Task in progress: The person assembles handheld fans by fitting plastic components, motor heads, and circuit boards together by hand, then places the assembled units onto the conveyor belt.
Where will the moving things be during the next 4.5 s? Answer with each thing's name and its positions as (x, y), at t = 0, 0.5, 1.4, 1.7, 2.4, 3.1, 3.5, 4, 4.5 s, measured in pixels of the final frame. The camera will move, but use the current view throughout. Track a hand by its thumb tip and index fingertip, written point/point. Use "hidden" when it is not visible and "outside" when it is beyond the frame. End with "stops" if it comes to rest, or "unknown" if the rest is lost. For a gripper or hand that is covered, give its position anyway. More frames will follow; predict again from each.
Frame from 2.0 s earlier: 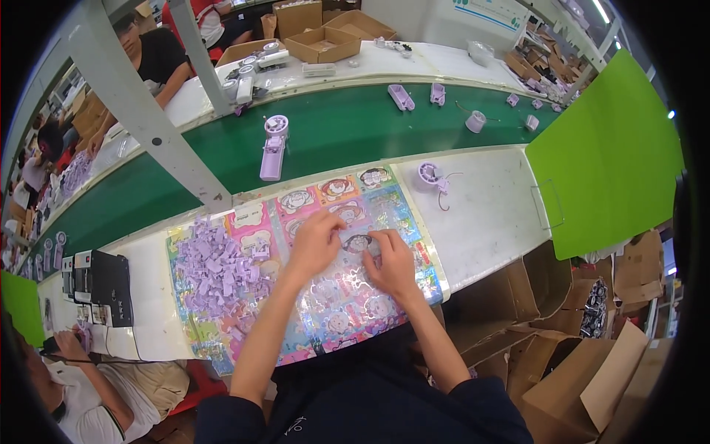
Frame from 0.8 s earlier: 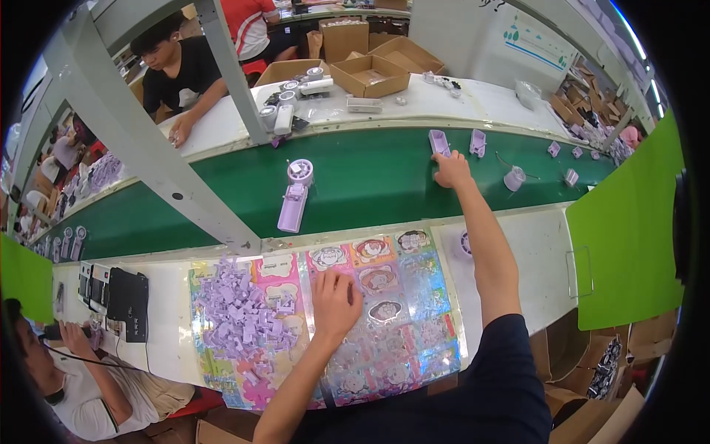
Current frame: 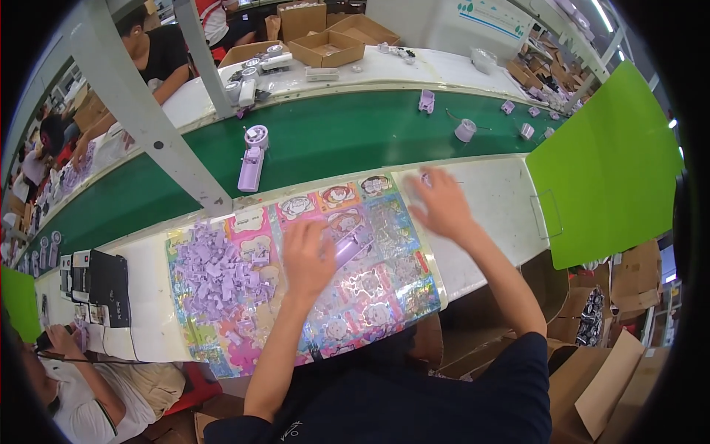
purple fan handle shell: (349, 245) (340, 262) (352, 287) (346, 295) (331, 238) (297, 155) (238, 177) stops
round purple motor head with wires: (426, 179) (396, 256) (400, 281) (379, 293) (367, 224) (301, 126) (244, 143) stops
left hand: (327, 244)/(325, 226) (340, 274)/(332, 239) (344, 306)/(350, 269) (349, 308)/(352, 277) (346, 243)/(339, 225) (299, 146)/(288, 149) (290, 156)/(278, 152) (331, 277)/(329, 261) (321, 276)/(327, 258)
right hand: (412, 210)/(406, 184) (411, 264)/(391, 259) (398, 294)/(397, 260) (385, 299)/(374, 271) (383, 248)/(395, 218) (379, 245)/(385, 233) stops

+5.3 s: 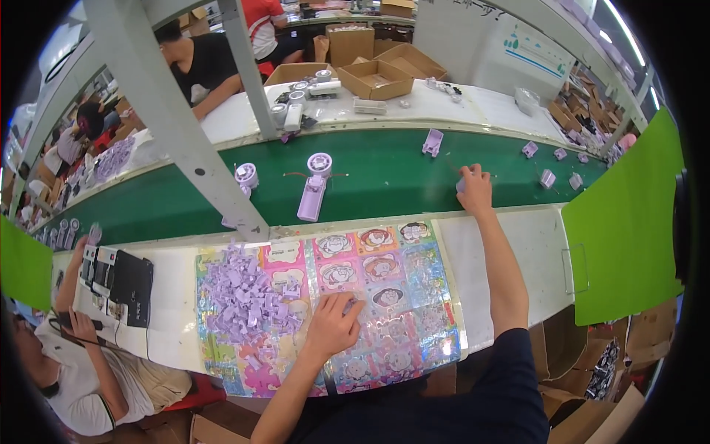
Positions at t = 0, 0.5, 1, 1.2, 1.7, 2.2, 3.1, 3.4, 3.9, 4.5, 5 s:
purple fan handle shell: (433, 142) (433, 142) (433, 142) (433, 142) (433, 142) (433, 142) (433, 142) (433, 142) (369, 174) (348, 301) (372, 302)
round purple motor head with wires: (463, 184) (339, 308) (313, 354) (307, 363) (314, 363) (321, 360) (332, 319) (331, 315) (329, 319) (358, 342) (419, 322)
small purple plastic clip: (351, 303) (361, 302) (371, 301) (375, 301) (364, 334) (360, 337) (348, 310) (348, 314) (350, 312) (380, 319) hidden
left hand: (353, 318)/(359, 302) (350, 321)/(341, 291) (353, 357)/(339, 320) (354, 364)/(344, 330) (361, 366)/(345, 331) (361, 360)/(349, 332) (336, 312)/(334, 310) (338, 317)/(335, 313) (343, 315)/(338, 311) (365, 333)/(365, 318) (369, 322)/(369, 280)
right hand: (464, 192)/(461, 170) (367, 306)/(370, 277) (360, 316)/(349, 298) (374, 305)/(379, 296) (367, 339)/(361, 328) (361, 345)/(360, 325) (355, 266)/(351, 252) (393, 179)/(400, 150) (390, 205)/(392, 192) (367, 378)/(381, 325) (409, 329)/(431, 293)

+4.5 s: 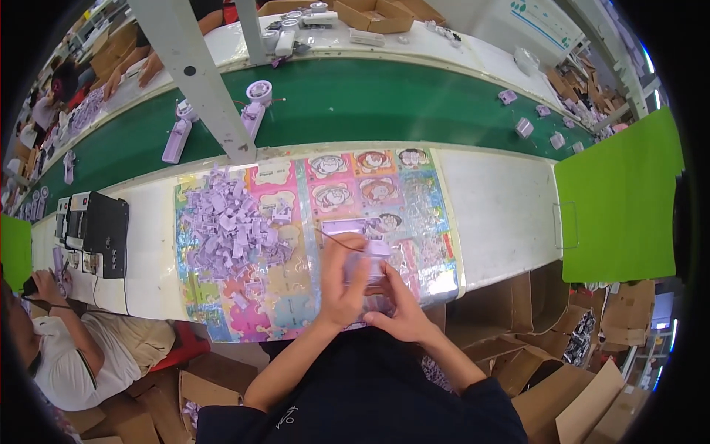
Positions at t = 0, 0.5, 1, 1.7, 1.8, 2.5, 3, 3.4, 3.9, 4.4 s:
purple fan handle shell: (346, 228) (368, 233) (360, 257) (351, 229) (357, 204) (332, 117) (309, 117) stops
round purple motor head with wires: (366, 268) (422, 251) (406, 257) (398, 223) (400, 187) (340, 86) (316, 83) stops
purple handheld fan with circuit board: hidden hidden hidden hidden hidden hidden (55, 279) (55, 279) (55, 279) (152, 255)
small purple plastic clip: (282, 212) (282, 212) (282, 212) (282, 212) (282, 212) hidden hidden hidden (340, 206) (340, 216)
left hand: (365, 263)/(364, 246) (363, 254)/(365, 208) (359, 275)/(362, 239) (364, 238)/(361, 213) (367, 212)/(365, 191) (336, 105)/(322, 109) (322, 122)/(316, 115) (286, 224)/(288, 207) (346, 225)/(346, 209) (176, 271)/(156, 261)
right hand: (364, 317)/(378, 258) (407, 263)/(430, 225) (394, 268)/(398, 229) (394, 233)/(406, 193) (399, 221)/(416, 189) (393, 222)/(398, 216) unknown

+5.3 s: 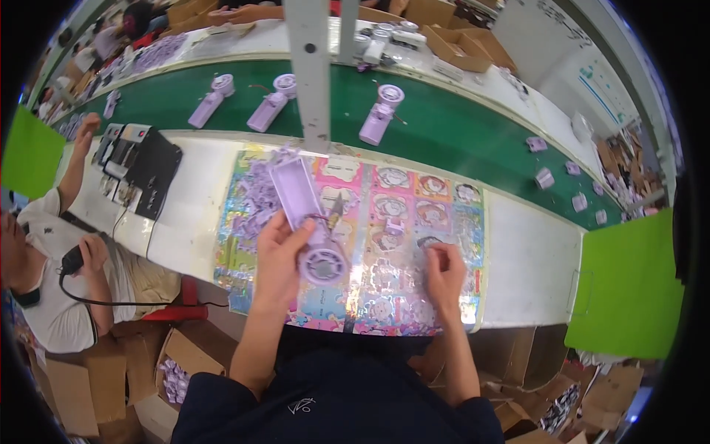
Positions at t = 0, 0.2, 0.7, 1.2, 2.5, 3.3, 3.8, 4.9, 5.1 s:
purple handheld fan with circuit board: (311, 225) (365, 238) (423, 278) (428, 289) (443, 296) (452, 291) (454, 289) (448, 346) (446, 352)
left hand: (309, 222)/(306, 202) (351, 239)/(343, 220) (381, 291)/(383, 237) (395, 307)/(400, 256) (407, 295)/(415, 283) (399, 291)/(403, 286) (400, 300)/(408, 286) (399, 356)/(406, 351) (400, 361)/(403, 355)
right hand: (430, 253)/(432, 249) (393, 282)/(401, 251) (419, 282)/(424, 258) (411, 293)/(423, 268) (408, 312)/(431, 277) (420, 302)/(439, 268) (421, 304)/(443, 262) (412, 393)/(485, 319) (410, 403)/(489, 324)

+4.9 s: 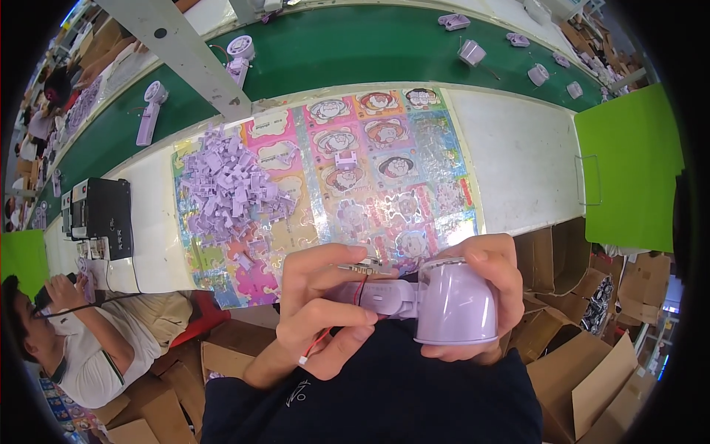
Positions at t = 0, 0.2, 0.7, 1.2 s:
left hand: (371, 317)/(372, 312) (371, 325)/(370, 319) (362, 309)/(377, 313) (374, 299)/(385, 304)
right hand: (402, 357)/(464, 250) (401, 371)/(470, 256) (420, 352)/(460, 228) (434, 333)/(459, 215)

